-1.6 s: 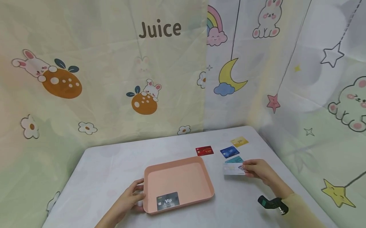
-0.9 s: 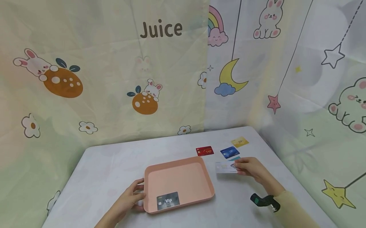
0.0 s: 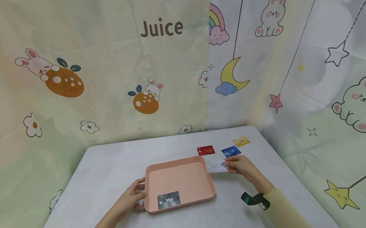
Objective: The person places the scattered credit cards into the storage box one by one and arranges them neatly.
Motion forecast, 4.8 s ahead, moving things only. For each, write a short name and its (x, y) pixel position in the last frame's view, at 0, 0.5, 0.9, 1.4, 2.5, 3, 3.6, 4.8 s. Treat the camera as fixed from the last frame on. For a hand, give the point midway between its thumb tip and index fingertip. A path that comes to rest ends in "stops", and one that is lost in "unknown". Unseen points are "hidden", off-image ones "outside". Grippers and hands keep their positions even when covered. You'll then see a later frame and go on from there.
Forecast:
white VIP card: (217, 166) (210, 167) (204, 169) (196, 172) (185, 176) (177, 179) (170, 182) (167, 185)
right hand: (227, 163) (219, 163) (213, 165) (206, 167) (194, 170) (185, 174) (179, 177) (176, 181)

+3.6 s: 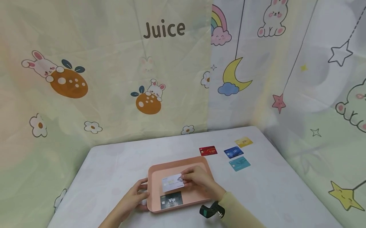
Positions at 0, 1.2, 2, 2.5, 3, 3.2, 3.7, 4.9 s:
right hand: (182, 177) (178, 181) (179, 182) (180, 182) (183, 179) (185, 177) (191, 173) (203, 163)

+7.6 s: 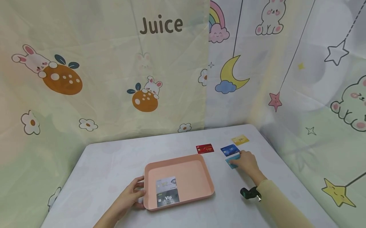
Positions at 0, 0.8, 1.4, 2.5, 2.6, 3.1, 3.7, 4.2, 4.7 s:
teal VIP card: (234, 161) (234, 163) (230, 161) (223, 158) (222, 158) (218, 159) (211, 159) (205, 159) (197, 161)
right hand: (238, 160) (239, 160) (239, 159) (233, 157) (233, 157) (229, 156) (222, 155) (217, 155) (209, 156)

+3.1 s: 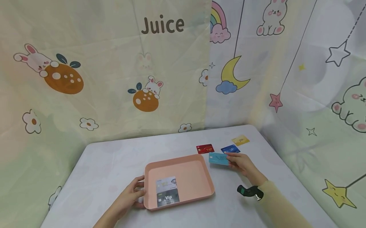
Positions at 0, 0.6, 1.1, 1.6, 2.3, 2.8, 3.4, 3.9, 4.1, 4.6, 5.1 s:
teal VIP card: (219, 159) (213, 158) (207, 158) (199, 160) (190, 161) (186, 162) (177, 163) (170, 167) (168, 168) (165, 170) (165, 171)
right hand: (229, 156) (223, 156) (217, 155) (209, 156) (200, 158) (196, 158) (186, 159) (180, 162) (177, 163) (173, 164) (173, 165)

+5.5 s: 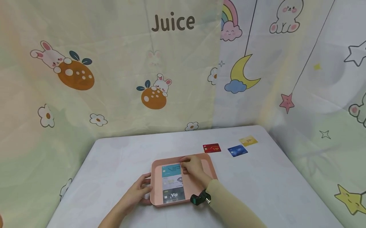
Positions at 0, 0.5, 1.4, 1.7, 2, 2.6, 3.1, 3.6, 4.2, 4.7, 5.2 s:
right hand: (182, 164) (183, 164) (186, 162) (189, 159) (193, 157) (201, 153) (206, 149) (212, 148) (215, 148) (216, 146) (214, 149)

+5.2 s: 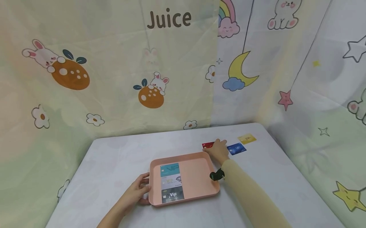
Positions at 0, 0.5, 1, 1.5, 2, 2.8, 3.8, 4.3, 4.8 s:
red VIP card: (209, 146) (211, 148) (211, 148) (212, 148) (210, 148) (211, 147) (205, 150) (203, 153) (200, 160)
right hand: (212, 147) (216, 146) (219, 145) (220, 144) (220, 144) (221, 143) (215, 145) (213, 149) (210, 155)

